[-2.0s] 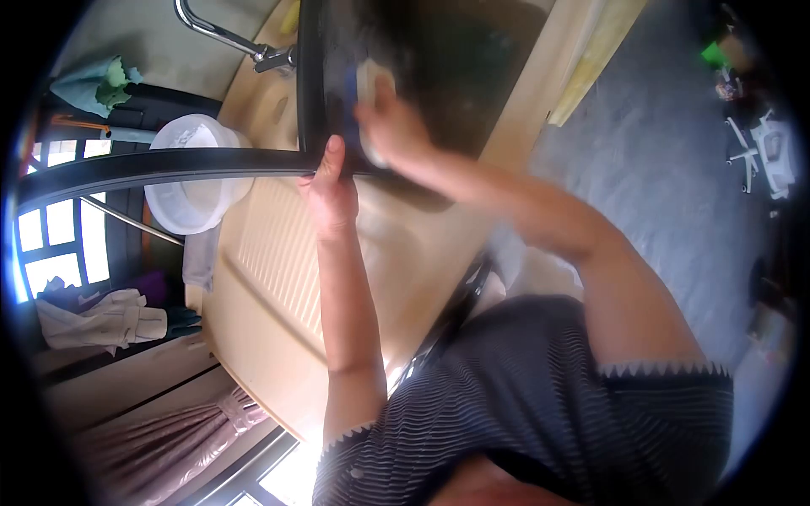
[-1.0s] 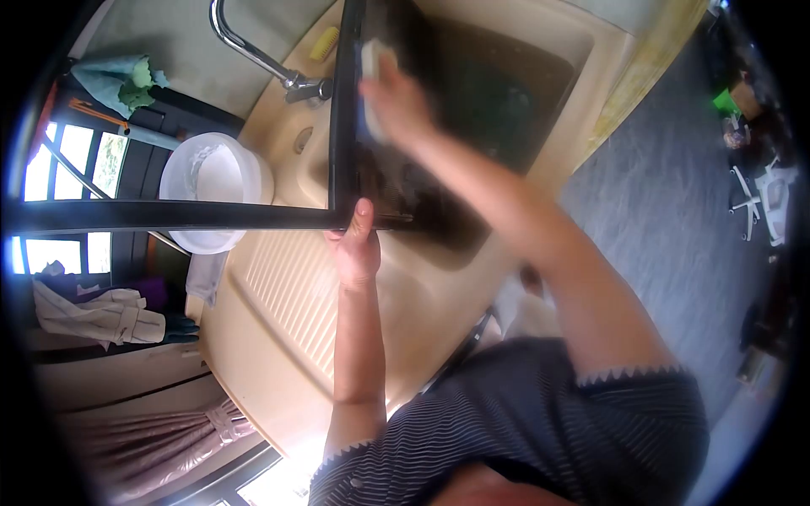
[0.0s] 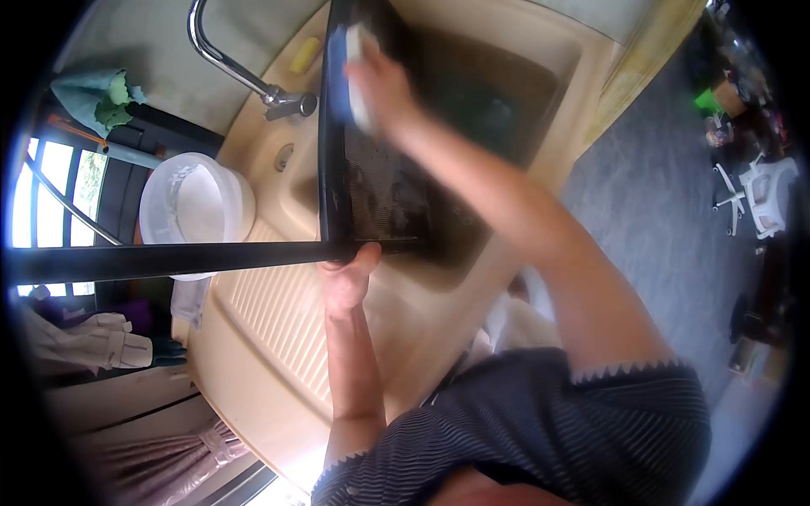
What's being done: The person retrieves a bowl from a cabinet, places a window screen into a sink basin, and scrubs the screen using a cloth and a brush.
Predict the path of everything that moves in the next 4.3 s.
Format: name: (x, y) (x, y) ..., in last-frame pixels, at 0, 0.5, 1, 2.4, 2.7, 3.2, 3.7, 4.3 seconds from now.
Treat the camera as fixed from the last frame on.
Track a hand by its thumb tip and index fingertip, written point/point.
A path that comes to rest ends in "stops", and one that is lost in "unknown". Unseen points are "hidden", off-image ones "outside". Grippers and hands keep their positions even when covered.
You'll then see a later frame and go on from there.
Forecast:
black-framed window screen: (332, 124) (330, 145) (332, 164) (330, 80) (332, 78) (332, 81) (331, 82) (331, 93)
white scrub brush with blue bristles: (352, 78) (356, 85) (368, 196) (367, 30) (371, 5) outside (391, 22) (381, 84)
left hand: (373, 245)/(353, 206) (370, 247)/(356, 219) (375, 247)/(358, 222) (390, 238)/(342, 208) (381, 248)/(345, 213) (380, 246)/(343, 217) stops
right hand: (351, 71)/(353, 60) (357, 83)/(360, 68) (362, 186)/(386, 138) (360, 18)/(367, 5) outside outside (382, 4)/(387, 6) (374, 63)/(389, 46)

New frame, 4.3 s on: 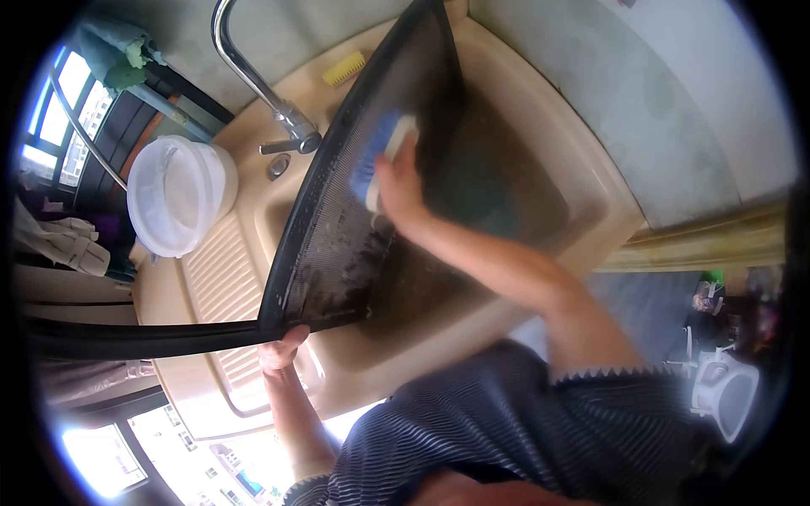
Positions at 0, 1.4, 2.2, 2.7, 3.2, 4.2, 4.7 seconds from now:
black-framed window screen: (329, 154) (319, 173) (321, 166) (329, 163) (329, 174) (341, 165) (339, 162)
white scrub brush with blue bristles: (383, 162) (424, 147) (442, 90) (435, 115) (451, 96) (444, 51) (448, 78)
right hand: (386, 141)/(417, 118) (418, 131)/(440, 121) (437, 82)/(447, 79) (434, 101)/(451, 94) (448, 67)/(447, 68) (440, 46)/(449, 41) (446, 53)/(452, 51)

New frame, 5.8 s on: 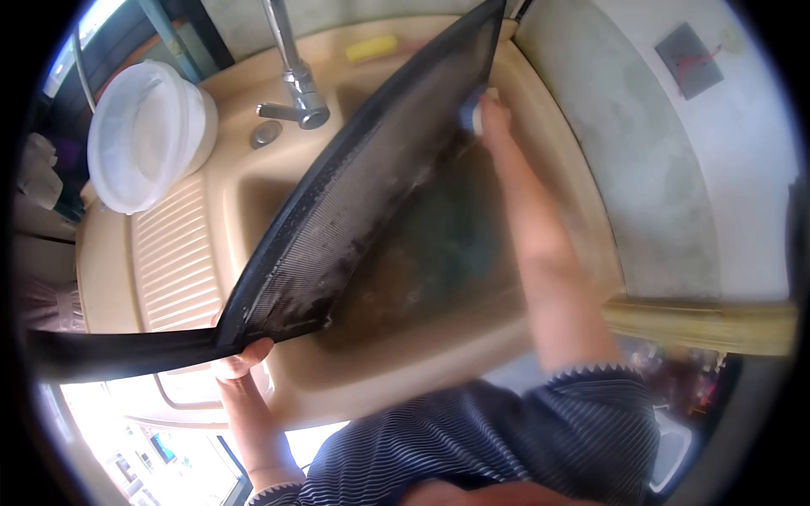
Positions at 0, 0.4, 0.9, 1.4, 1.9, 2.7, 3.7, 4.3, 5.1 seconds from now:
black-framed window screen: (337, 154) (323, 162) (336, 142) (335, 146) (323, 153) (319, 161) (296, 190) (302, 190) (304, 183)
white scrub brush with blue bristles: (478, 111) (474, 89) (452, 104) (440, 96) (456, 175) (461, 108) (397, 223) (396, 223) (446, 90)
right hand: (482, 81)/(490, 83) (483, 71)/(495, 69) (460, 86)/(477, 82) (450, 93)/(472, 85) (461, 147)/(461, 144) (464, 99)/(478, 95) (398, 207)/(415, 203) (393, 212)/(399, 208) (449, 84)/(480, 77)

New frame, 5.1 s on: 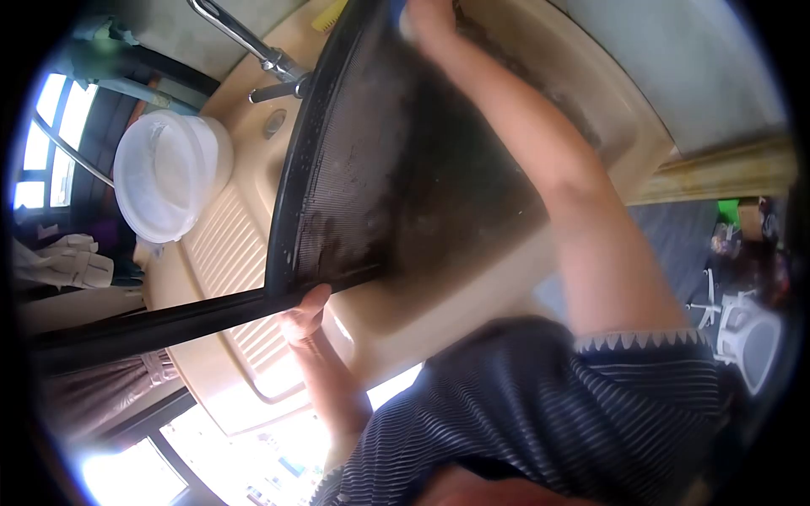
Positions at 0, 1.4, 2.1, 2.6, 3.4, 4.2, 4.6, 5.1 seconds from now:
black-framed window screen: (304, 133) (299, 166) (284, 212) (296, 191) (307, 259) (291, 234) (325, 207) (300, 211)
white scrub brush with blue bristles: (405, 15) (378, 63) (351, 230) (443, 131) (245, 204) (385, 161) (362, 135) (415, 178)
left hand: (326, 291)/(295, 244) (330, 286)/(305, 237) (323, 286)/(305, 249) (332, 306)/(306, 241) (214, 229)/(260, 152) (373, 141)/(377, 129) (373, 127)/(353, 124) (416, 144)/(418, 143)
right hand: (402, 7)/outside (372, 60)/(402, 39) (340, 224)/(383, 169) (439, 123)/(426, 104) (226, 234)/(218, 160) unknown

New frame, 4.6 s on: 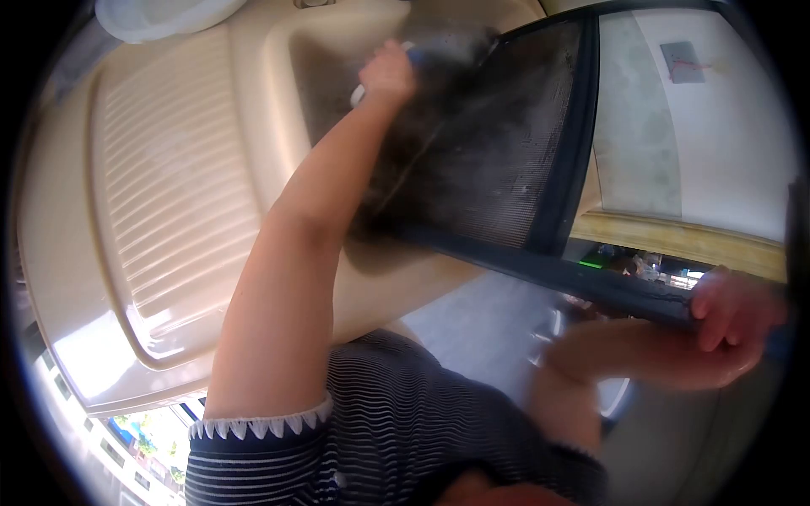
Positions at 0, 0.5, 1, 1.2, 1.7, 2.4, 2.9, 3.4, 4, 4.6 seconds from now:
black-framed window screen: (572, 142) (574, 133) (559, 127) (551, 124) (555, 111) (560, 113) (551, 137) (553, 149) (568, 141) (554, 112)
white scrub brush with blue bristles: (390, 71) (402, 136) (559, 56) (517, 62) (540, 42) (541, 63) (543, 65) (499, 151) (461, 175) (535, 55)
left hand: (409, 71)/(388, 56) (428, 107)/(417, 107) (571, 45)/(563, 26) (531, 50)/(525, 41) (549, 35)/(544, 21) (563, 49)/(563, 44) (559, 56)/(557, 51) (522, 128)/(521, 112) (489, 152)/(488, 132) (539, 42)/(537, 40)
right hand: (740, 325)/(746, 312) (738, 348)/(750, 339) (726, 390)/(735, 375) (721, 416)/(757, 373) (737, 383)/(745, 374) (709, 427)/(723, 412) (712, 416)/(719, 404) (699, 427)/(710, 413) (698, 422)/(722, 406) (724, 403)/(731, 391)

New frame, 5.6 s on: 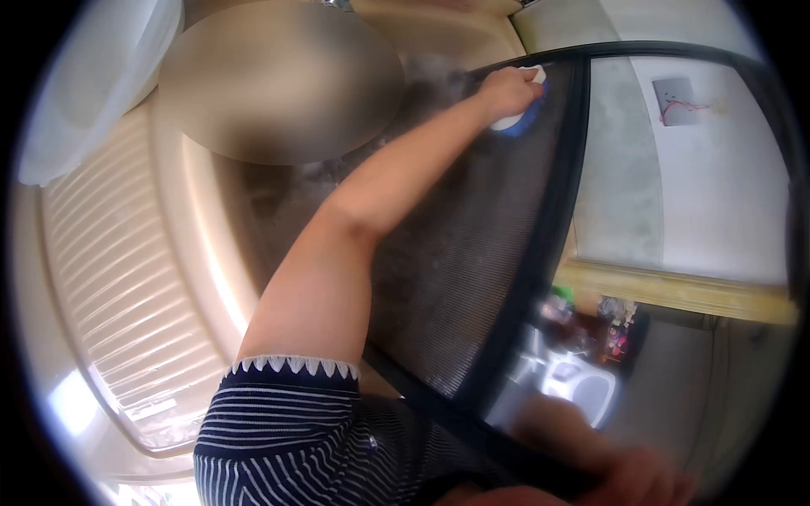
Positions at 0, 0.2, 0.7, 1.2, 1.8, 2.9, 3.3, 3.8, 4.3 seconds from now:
black-framed window screen: (549, 228) (552, 242) (588, 220) (594, 198) (551, 257) (549, 262) (543, 273) (544, 279) (686, 302)
white scrub brush with blue bristles: (520, 104) (452, 123) (500, 134) (522, 134) (502, 149) (454, 159) (417, 163) (422, 160) (440, 122)
left hand: (531, 92)/(528, 83) (469, 114)/(464, 105) (516, 124)/(508, 107) (525, 126)/(520, 109) (513, 136)/(507, 117) (480, 147)/(475, 130) (439, 150)/(436, 138) (438, 150)/(435, 136) (472, 109)/(463, 100)
right hand: outside outside (694, 455)/(697, 455) (683, 460)/(700, 454) outside outside outside outside (703, 301)/(729, 285)

